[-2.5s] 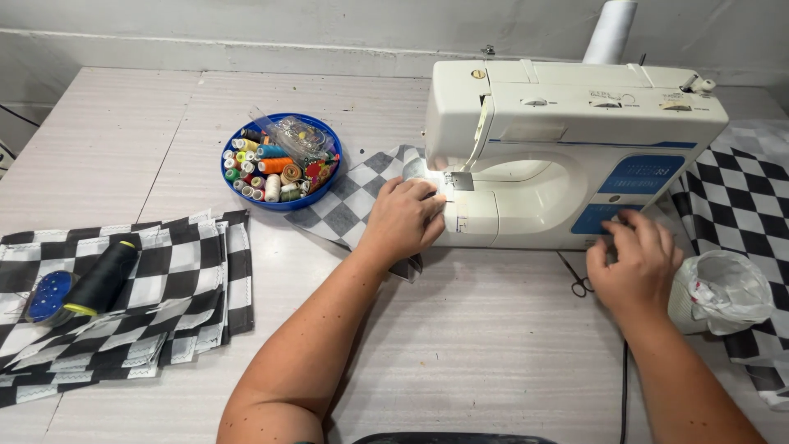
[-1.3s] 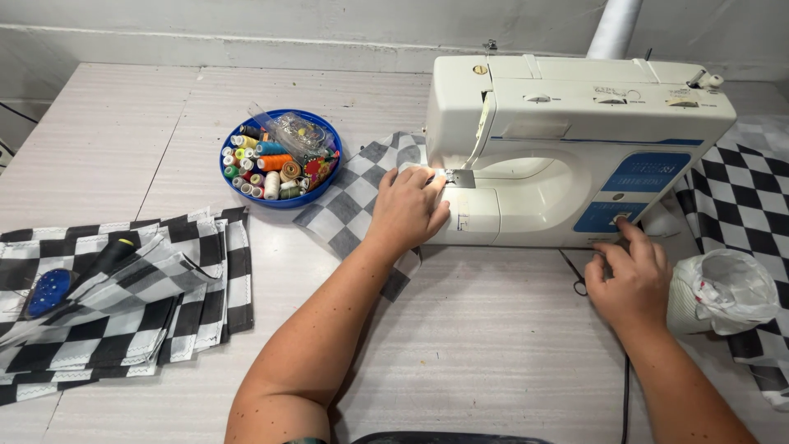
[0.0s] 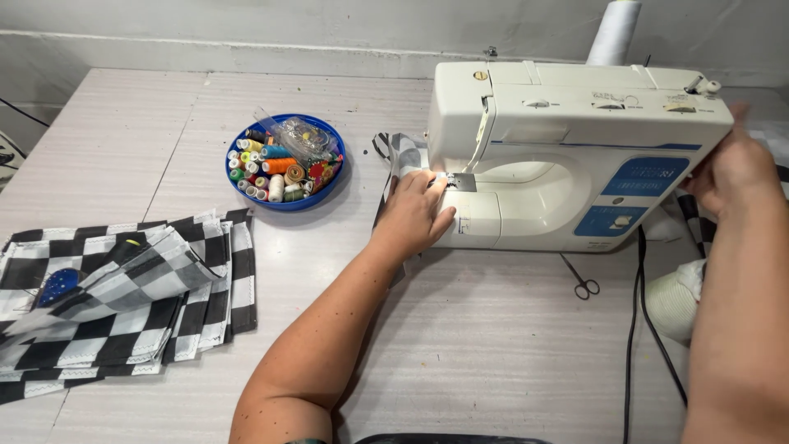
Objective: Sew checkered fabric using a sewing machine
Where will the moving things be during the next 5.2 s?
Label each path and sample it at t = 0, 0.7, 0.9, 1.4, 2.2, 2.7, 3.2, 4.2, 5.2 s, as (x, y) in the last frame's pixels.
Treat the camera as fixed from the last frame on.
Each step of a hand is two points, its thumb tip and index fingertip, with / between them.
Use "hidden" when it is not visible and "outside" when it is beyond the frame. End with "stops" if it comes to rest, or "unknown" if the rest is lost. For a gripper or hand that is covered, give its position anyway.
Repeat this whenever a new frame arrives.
checkered fabric piece: (399, 173) (399, 167) (400, 167) (399, 182) (413, 211) (412, 207) (411, 210) (391, 287) (408, 259)
left hand: (453, 210)/(444, 180) (453, 212)/(444, 180) (449, 208)/(439, 179) (446, 217)/(430, 196) (478, 247)/(429, 215) (476, 246)/(434, 215) (470, 238)/(436, 215) (410, 420)/(392, 346) (452, 281)/(444, 293)
right hand: (741, 96)/(695, 114) (643, 175)/(634, 172) (497, 171)/(494, 170) (497, 132)/(481, 130) (488, 134)/(478, 139) (485, 137)/(476, 145) (496, 154)/(486, 166) (452, 328)/(461, 299) (464, 324)/(464, 319)

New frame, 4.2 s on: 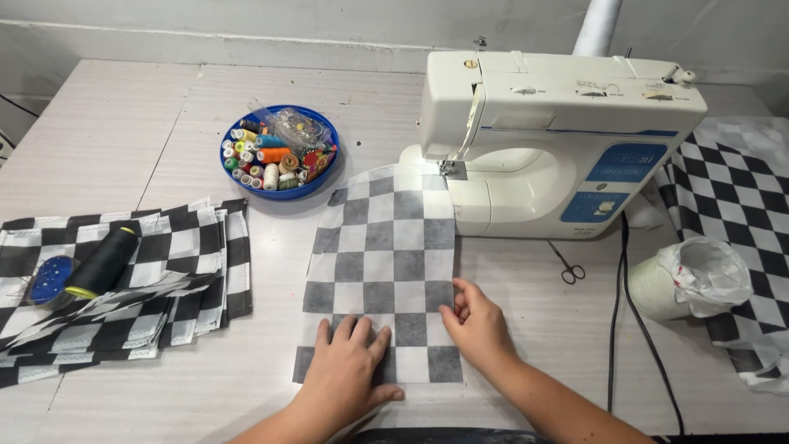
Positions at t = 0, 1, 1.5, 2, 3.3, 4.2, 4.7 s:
checkered fabric piece: (385, 271) (402, 244) (400, 242) (398, 243) (408, 267) stops
left hand: (404, 397)/(386, 328) (444, 265)/(436, 276) (445, 265)/(437, 275) (447, 265)/(437, 275) (445, 216)/(437, 188) (444, 210)/(435, 184) (444, 203)/(445, 187)
right hand: (444, 310)/(452, 283) (455, 305)/(455, 300) (440, 241)/(444, 249) (443, 250)/(444, 254) (440, 267)/(441, 268) (439, 262)/(440, 264) (438, 257)/(439, 258)

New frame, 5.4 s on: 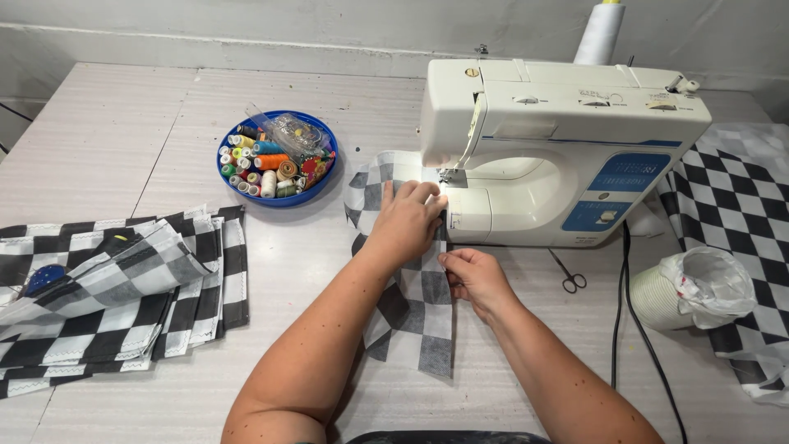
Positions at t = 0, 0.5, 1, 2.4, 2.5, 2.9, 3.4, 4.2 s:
checkered fabric piece: (413, 269) (415, 264) (411, 262) (409, 248) (408, 248) (410, 241) (409, 235) (407, 223)
right hand: (440, 259)/(439, 259) (439, 251)/(439, 250) (438, 260)/(437, 260) (442, 273)/(447, 279) (440, 270)/(445, 275) (438, 265)/(443, 272) (438, 258)/(444, 264) (436, 248)/(442, 255)

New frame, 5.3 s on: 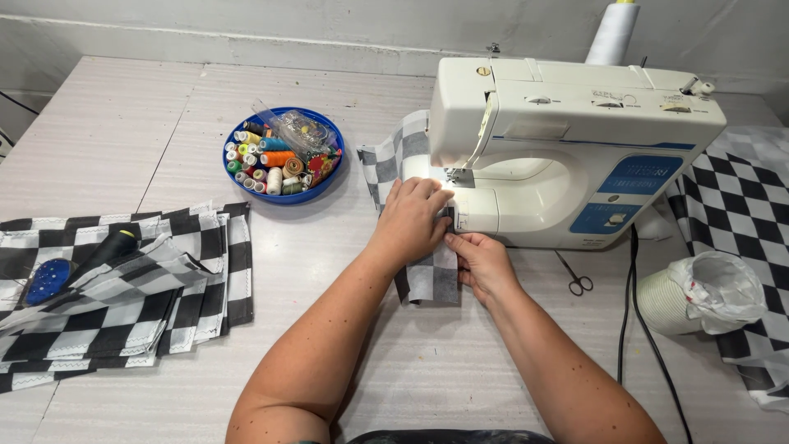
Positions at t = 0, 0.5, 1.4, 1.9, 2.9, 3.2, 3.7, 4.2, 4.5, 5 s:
checkered fabric piece: (412, 210) (412, 205) (411, 202) (411, 202) (411, 202) (411, 202) (412, 198) (413, 188) (412, 184) (412, 179)
right hand: (442, 233)/(448, 240) (452, 229)/(449, 242) (448, 270)/(449, 271) (451, 279)/(449, 283) (445, 285)/(446, 289) (445, 285)/(447, 289) (448, 280)/(449, 286) (444, 273)/(447, 278) (445, 269)/(447, 275) (446, 261)/(448, 267)

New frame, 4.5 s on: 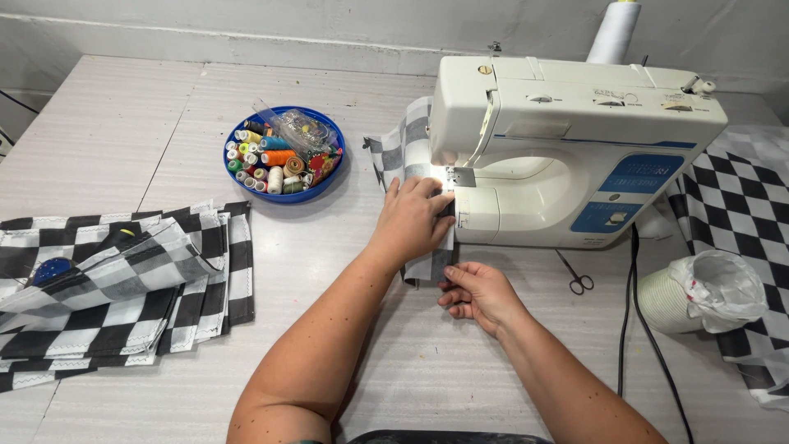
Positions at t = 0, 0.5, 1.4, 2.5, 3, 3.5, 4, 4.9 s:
checkered fabric piece: (413, 183) (413, 178) (411, 171) (410, 166) (411, 164) (410, 162) stops
left hand: (451, 220)/(452, 199) (452, 215)/(453, 199) (443, 222)/(449, 203) (443, 221)/(449, 206) (439, 215)/(449, 207) stops
right hand: (446, 268)/(448, 274) (447, 260)/(449, 266) (446, 248)/(447, 253) (449, 237)/(449, 245) (450, 233)/(452, 238) (466, 229)/(462, 241) (474, 238)/(470, 240) (460, 215)/(458, 210)

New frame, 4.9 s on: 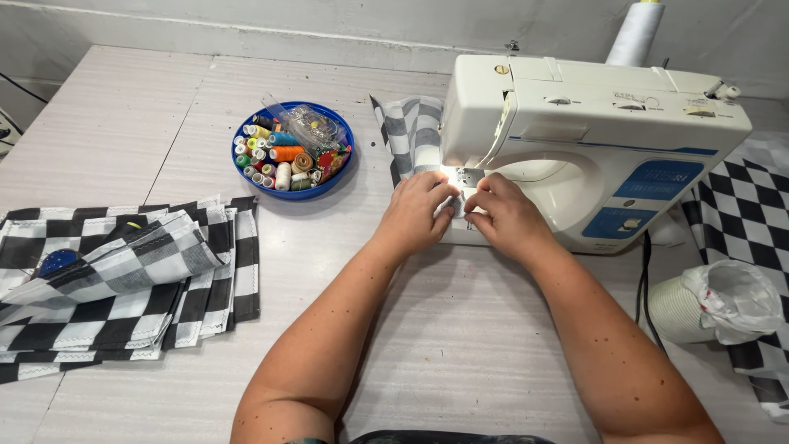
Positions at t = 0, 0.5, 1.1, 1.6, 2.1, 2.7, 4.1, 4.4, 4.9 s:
left hand: (451, 211)/(457, 194) (454, 209)/(449, 207) (450, 205)/(445, 207) (448, 204)/(448, 201) (445, 207)/(456, 212) (443, 208)/(458, 212) (445, 204)/(459, 204) (446, 204)/(459, 203) (447, 203)/(459, 189)

